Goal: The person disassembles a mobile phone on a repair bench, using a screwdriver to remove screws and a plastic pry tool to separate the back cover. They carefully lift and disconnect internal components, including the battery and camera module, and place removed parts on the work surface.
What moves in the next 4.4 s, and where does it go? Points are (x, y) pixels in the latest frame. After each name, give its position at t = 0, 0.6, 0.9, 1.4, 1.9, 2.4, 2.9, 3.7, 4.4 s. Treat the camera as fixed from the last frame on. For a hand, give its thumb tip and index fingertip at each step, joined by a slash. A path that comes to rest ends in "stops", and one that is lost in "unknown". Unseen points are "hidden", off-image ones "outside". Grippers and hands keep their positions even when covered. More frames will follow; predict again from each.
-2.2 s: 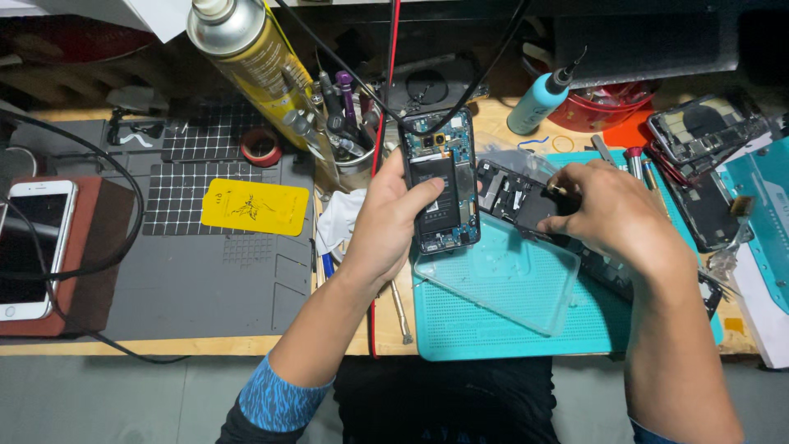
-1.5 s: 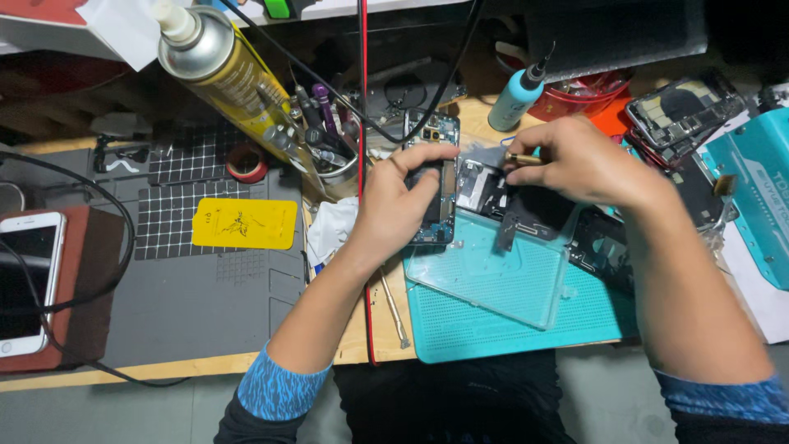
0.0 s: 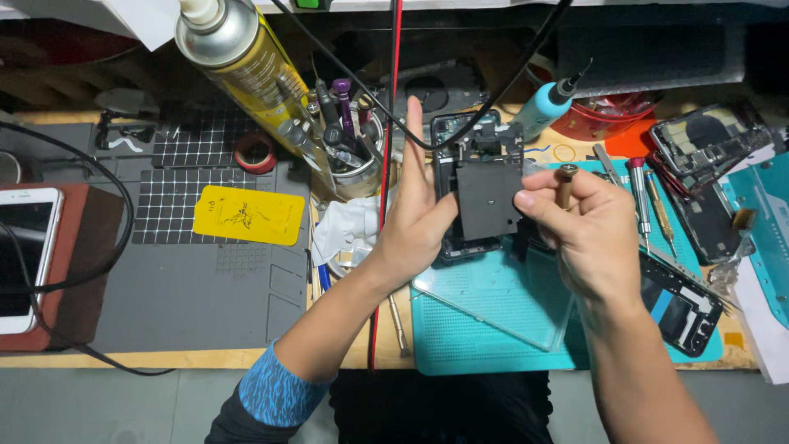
opened phone with exposed battery and circuit board: (464, 187) (476, 194) (476, 194) (478, 194) (472, 194) (418, 209) (405, 204) (420, 215) (482, 231)
black inner cover plate: (489, 187) (488, 188) (490, 189) (502, 192) (530, 172) (537, 207) (551, 201) hidden hidden
brass screwdriver: (565, 189) (566, 190) (570, 191) (584, 191) (606, 179) (586, 185) (475, 225) (494, 207) (553, 244)
left hand: (464, 195)/(417, 102) (448, 191)/(463, 123) (458, 196)/(468, 122) (461, 204)/(470, 122) (467, 189)/(468, 117) (419, 198)/(415, 132) (403, 191)/(390, 123) (422, 209)/(437, 174) (495, 239)/(496, 224)
right hand: (521, 198)/(527, 184) (522, 195)/(547, 190) (524, 196)/(551, 190) (537, 197)/(567, 193) (563, 181)/(584, 170) (560, 192)/(558, 181) (472, 235)/(464, 219) (488, 217)/(481, 206) (535, 238)/(522, 222)

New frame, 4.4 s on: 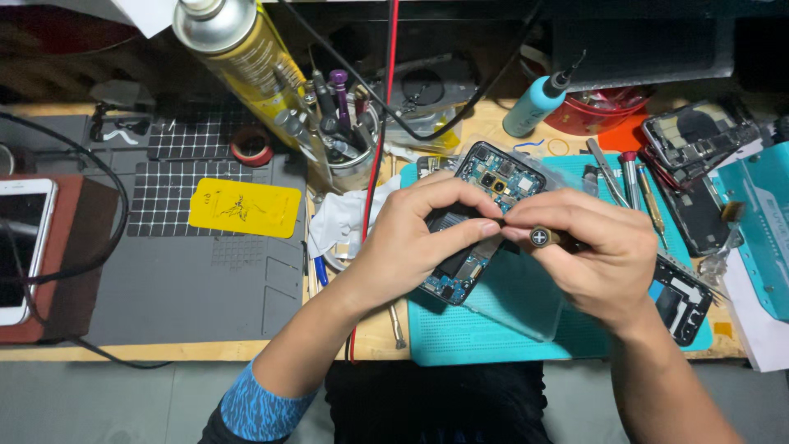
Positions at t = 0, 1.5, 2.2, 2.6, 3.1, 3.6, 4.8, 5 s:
opened phone with exposed battery and circuit board: (478, 224) (484, 240) (491, 216) (494, 213) (490, 214) (480, 189) (467, 168) (466, 169)
brass screwdriver: (549, 237) (578, 201) (543, 191) (540, 190) (528, 199) (512, 192) (492, 186) (491, 188)
left hand: (491, 232)/(492, 217) (477, 259)/(483, 172) (472, 206)/(470, 161) (476, 199)/(486, 170) (474, 199)/(483, 171) (456, 189)/(467, 149) (441, 186)/(459, 145) (442, 184)/(464, 160)
right hand: (530, 232)/(518, 216) (540, 204)/(544, 203) (504, 184)/(505, 188) (501, 185)/(499, 190) (491, 201)/(493, 202) (482, 188)/(483, 199) (460, 188)/(465, 202) (456, 191)/(468, 203)

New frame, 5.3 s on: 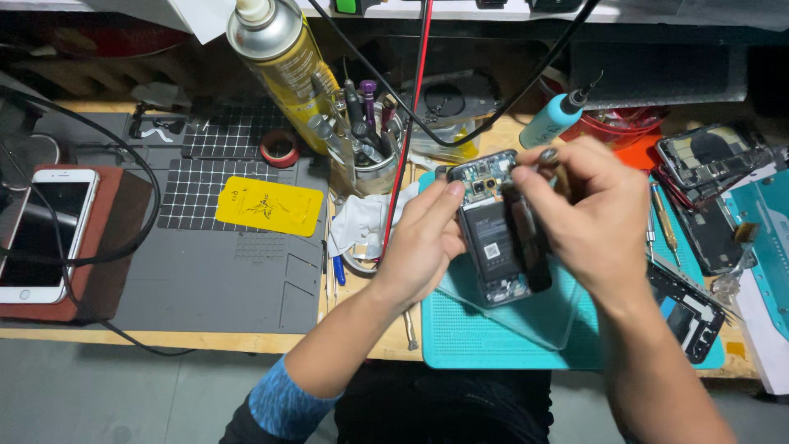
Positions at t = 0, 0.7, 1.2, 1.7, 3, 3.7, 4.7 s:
opened phone with exposed battery and circuit board: (497, 228) (490, 248) (490, 243) (492, 247) (489, 253) (483, 264) (488, 265)
brass screwdriver: (554, 171) (538, 174) (545, 175) (554, 182) (562, 190) (560, 205) (564, 204)
left hand: (457, 187)/(483, 181) (447, 189)/(484, 191) (461, 207)/(482, 198) (466, 208)/(489, 188) (467, 212)/(490, 200) (462, 223)/(489, 204) (466, 245)/(499, 196)
right hand: (519, 172)/(526, 161) (507, 183)/(518, 198) (514, 182)/(512, 187) (521, 188)/(518, 184) (528, 199)/(524, 189) (526, 217)/(524, 211) (530, 212)/(526, 205)

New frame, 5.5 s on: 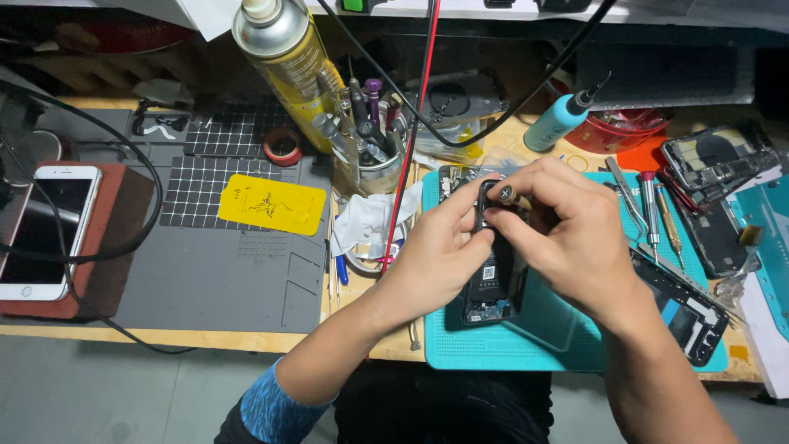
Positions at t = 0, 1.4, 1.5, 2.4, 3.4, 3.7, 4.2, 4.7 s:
opened phone with exposed battery and circuit board: (492, 257) (497, 253) (497, 254) (495, 255) (487, 256) (485, 256) (495, 265) (502, 277)
brass screwdriver: (513, 200) (545, 288) (542, 288) (529, 293) (534, 285) (538, 280) (561, 274) (573, 280)
small metal bracket: hidden (523, 222) (524, 221) (511, 226) (498, 225) (504, 227) (516, 226) (523, 233)
left hand: (490, 237)/(506, 179) (482, 234)/(489, 159) (482, 234)/(489, 154) (490, 229)/(506, 215) (483, 229)/(492, 222) (488, 232)/(499, 209) (485, 250)/(486, 153) (489, 254)/(501, 166)
right hand: (494, 214)/(502, 194) (522, 228)/(534, 227) (526, 231)/(534, 227) (512, 234)/(520, 233) (501, 237)/(513, 217) (503, 238)/(519, 217) (515, 237)/(535, 215) (524, 239)/(547, 220)

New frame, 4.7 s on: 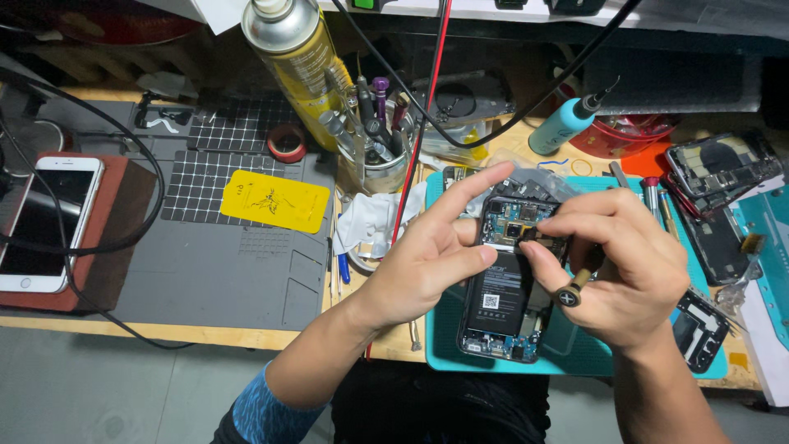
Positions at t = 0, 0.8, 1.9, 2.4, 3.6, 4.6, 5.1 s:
opened phone with exposed battery and circuit board: (505, 279) (506, 268) (500, 264) (495, 268) (435, 222) (467, 237) (493, 246)
brass screwdriver: (577, 284) (567, 278) (531, 264) (558, 256) (523, 244) (608, 204) (594, 177)
left hand: (493, 256)/(507, 168) (490, 251)/(506, 165) (489, 234)/(510, 180) (481, 230)/(506, 184) (423, 173)/(448, 152) (463, 188)/(485, 161) (489, 204)/(512, 165)
right hand: (528, 242)/(552, 223) (518, 244)/(539, 220) (504, 241)/(507, 214) (513, 235)/(521, 198) (507, 263)/(510, 234) (565, 221)/(650, 157) (552, 190)/(645, 135)

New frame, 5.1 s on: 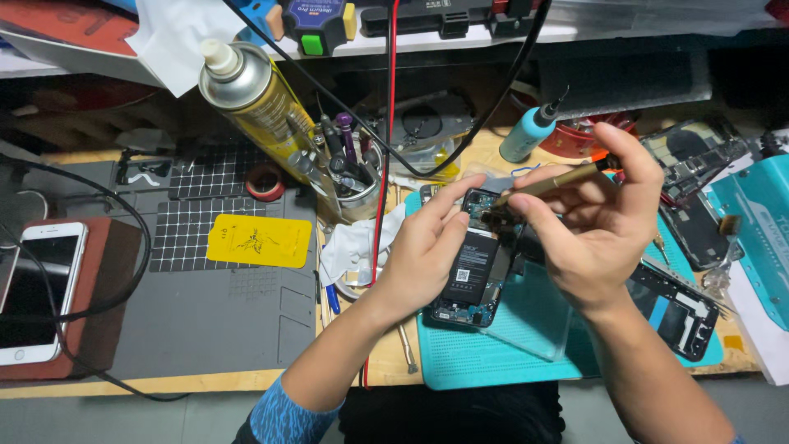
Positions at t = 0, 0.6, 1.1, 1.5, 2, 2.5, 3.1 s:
opened phone with exposed battery and circuit board: (475, 258) (473, 259) (475, 260) (476, 260) (474, 260) (469, 245) (465, 240)
brass screwdriver: (558, 181) (554, 178) (555, 177) (551, 182) (501, 207) (487, 190) (508, 180)
left hand: (465, 218)/(483, 177) (464, 215)/(482, 178) (467, 216)/(487, 178) (469, 218)/(487, 181) (463, 214)/(479, 179) (454, 197)/(467, 167) (450, 200)/(459, 165)
right hand: (522, 197)/(599, 137) (521, 195)/(592, 133) (523, 196)/(596, 134) (514, 201)/(588, 137) (477, 215)/(518, 181) (479, 197)/(484, 157) (479, 187)/(514, 141)

